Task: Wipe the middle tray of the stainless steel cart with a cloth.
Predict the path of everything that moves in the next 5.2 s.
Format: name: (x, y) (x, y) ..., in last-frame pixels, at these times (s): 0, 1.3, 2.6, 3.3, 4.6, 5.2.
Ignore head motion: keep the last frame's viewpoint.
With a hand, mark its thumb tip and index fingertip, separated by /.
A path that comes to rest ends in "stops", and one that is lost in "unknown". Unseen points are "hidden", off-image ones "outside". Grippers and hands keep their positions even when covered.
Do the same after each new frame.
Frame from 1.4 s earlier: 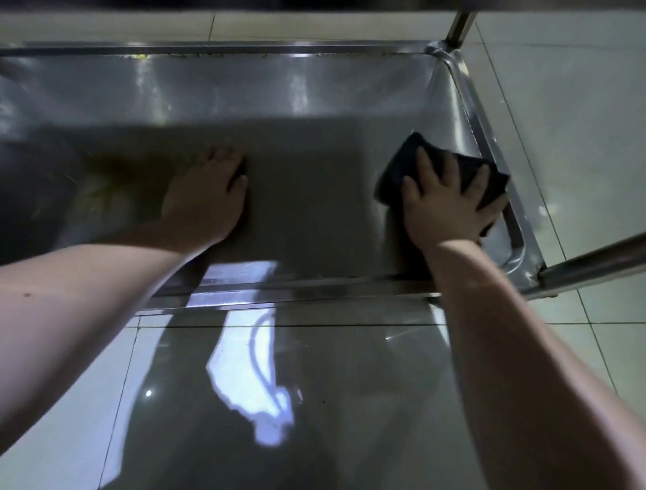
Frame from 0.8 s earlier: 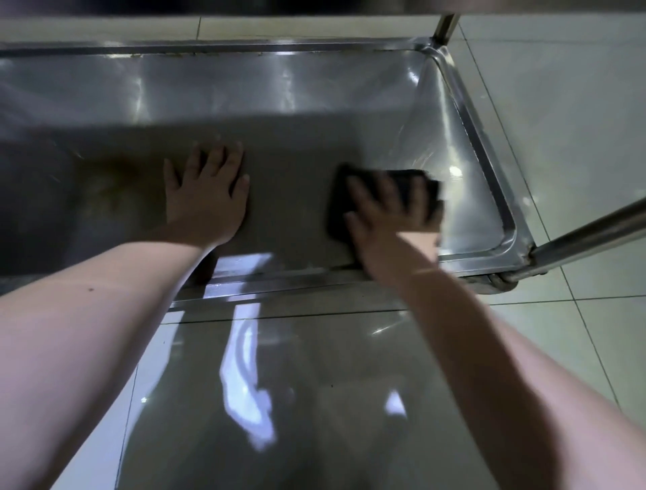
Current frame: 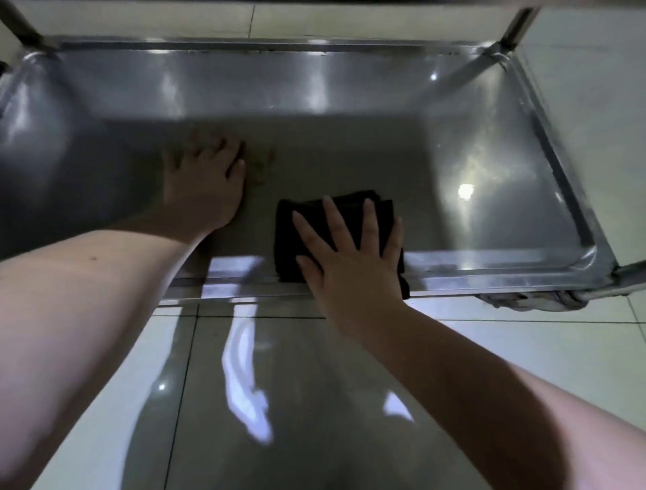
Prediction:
black cleaning cloth: (339, 240) (358, 125) (318, 158) (430, 185) (246, 244) (238, 122)
left hand: (241, 159)/(234, 136) (249, 171)/(244, 139) (233, 165)/(231, 135) (212, 181)/(211, 148) (280, 242)/(280, 199) (267, 114)/(262, 91)
right hand: (300, 256)/(299, 213) (318, 123)/(326, 96) (295, 168)/(293, 137) (400, 180)/(411, 150) (299, 192)/(301, 164) (277, 210)/(287, 172)

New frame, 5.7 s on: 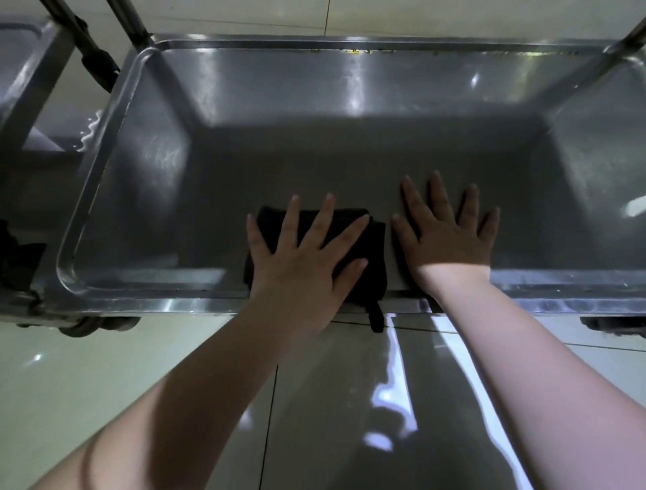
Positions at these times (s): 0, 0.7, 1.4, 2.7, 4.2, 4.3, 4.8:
black cleaning cloth: (318, 255) (282, 123) (323, 149) (145, 192) (137, 256) (139, 249) (176, 123)
left hand: (363, 248)/(363, 206) (311, 109)/(297, 84) (349, 147)/(349, 117) (176, 184)/(169, 150) (175, 251)/(167, 203) (174, 238)/(167, 193) (205, 120)/(200, 91)
right hand: (398, 215)/(409, 176) (396, 214)/(408, 176) (363, 214)/(376, 175) (336, 224)/(348, 178) (238, 221)/(242, 176) (242, 224)/(245, 178) (237, 218)/(243, 175)

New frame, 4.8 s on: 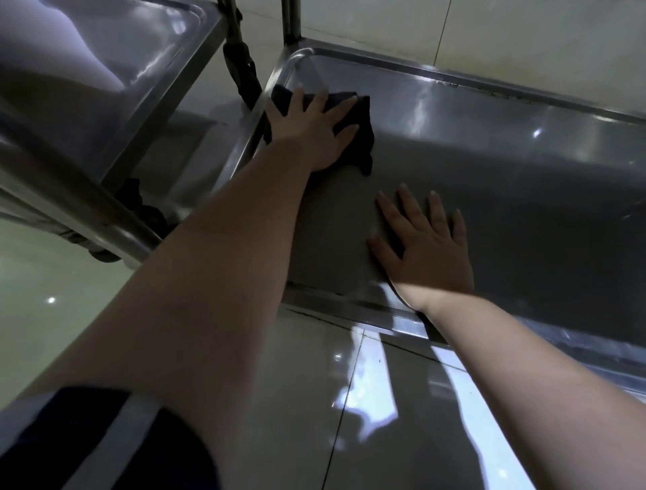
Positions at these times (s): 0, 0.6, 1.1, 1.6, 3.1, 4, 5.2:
black cleaning cloth: (321, 127) (321, 249) (388, 131) (382, 175) (333, 244) (499, 300) outside
left hand: (353, 131)/(351, 103) (372, 262)/(378, 213) (426, 132)/(422, 104) (406, 170)/(407, 134) (366, 254)/(372, 207) (549, 326)/(543, 274) (644, 304)/outside
right hand: (372, 234)/(381, 192) (441, 252)/(457, 209) (443, 250)/(457, 207) (441, 252)/(458, 208) (438, 255)/(455, 214) (611, 324)/(604, 277) outside

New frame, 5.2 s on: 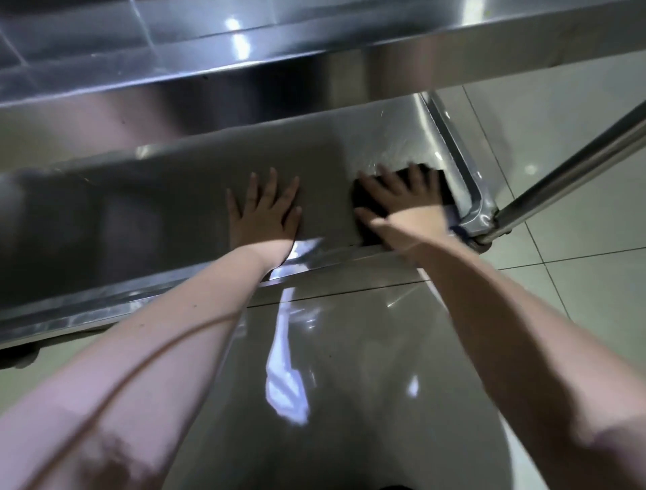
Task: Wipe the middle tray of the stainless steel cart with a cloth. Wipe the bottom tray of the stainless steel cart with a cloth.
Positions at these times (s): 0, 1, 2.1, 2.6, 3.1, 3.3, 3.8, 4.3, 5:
black cleaning cloth: (404, 204) (386, 218) hidden hidden hidden hidden hidden hidden hidden
left hand: (294, 207)/(293, 176) (310, 209)/(308, 188) unknown
right hand: (370, 207)/(373, 170) (387, 212)/(372, 186) unknown

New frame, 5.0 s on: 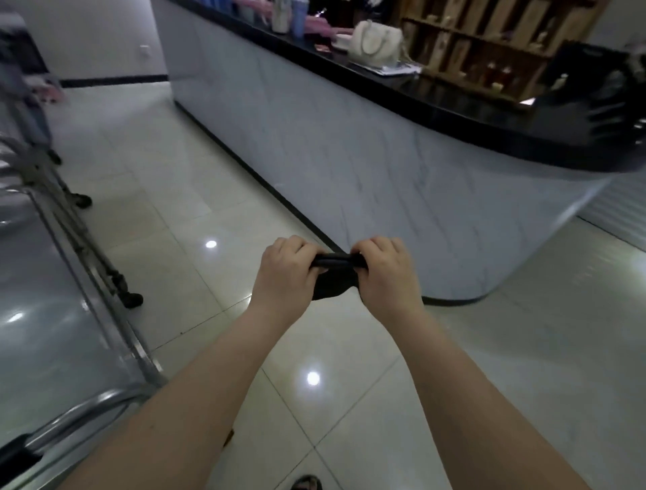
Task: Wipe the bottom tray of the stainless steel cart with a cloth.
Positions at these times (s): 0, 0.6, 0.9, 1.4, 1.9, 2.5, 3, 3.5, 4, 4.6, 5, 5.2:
black cleaning cloth: (336, 274) (267, 150) (201, 112) (66, 109) (39, 175) (120, 227) (110, 298) (88, 315) (84, 300) (90, 304) (85, 297) (84, 291)
left hand: (312, 261)/(318, 252) (248, 141)/(247, 135) (185, 107)/(179, 98) (46, 112)/(37, 101) (33, 183)/(23, 179) (119, 232)/(110, 235) (100, 305)/(91, 310) (60, 349)/(40, 359) (60, 338)/(37, 349) stops
right hand: (367, 262)/(357, 254) (281, 135)/(273, 132) (213, 97)/(201, 92) (74, 98)/(60, 94) (34, 163)/(24, 167) (111, 221)/(104, 227) (96, 290)/(88, 297) (92, 329)/(70, 340) (85, 312)/(64, 320) (93, 311)/(70, 319) (90, 310)/(68, 316) (85, 297)/(60, 301)

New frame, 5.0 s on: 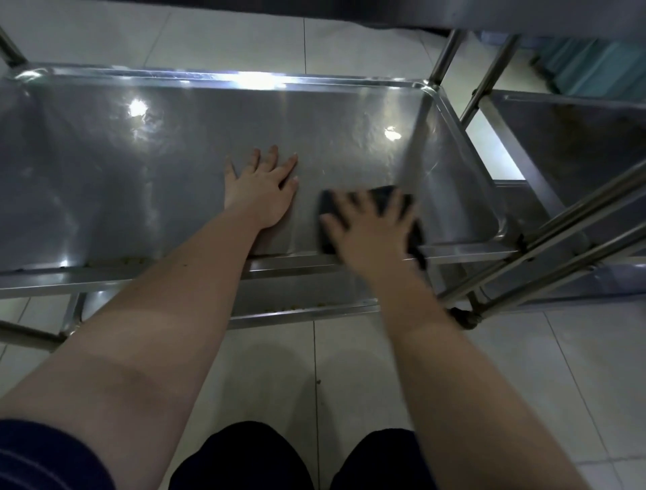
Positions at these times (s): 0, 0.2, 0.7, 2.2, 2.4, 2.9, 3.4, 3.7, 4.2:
black cleaning cloth: (369, 221) (388, 224) (397, 222) (221, 229) (225, 227) (173, 228) (202, 228) (160, 232) (27, 241)
left hand: (293, 177)/(291, 153) (294, 176)/(292, 153) (290, 175)/(290, 152) (143, 176)/(150, 156) (145, 178)/(151, 156) (140, 176)/(148, 152) (109, 173)/(117, 145) (102, 188)/(98, 157) (86, 211)/(61, 186)
right hand: (323, 218)/(334, 192) (363, 218)/(375, 188) (359, 214)/(372, 183) (183, 240)/(189, 202) (222, 231)/(222, 193) (141, 239)/(145, 198) (157, 240)/(164, 200) (181, 181)/(184, 164) (172, 220)/(181, 184)

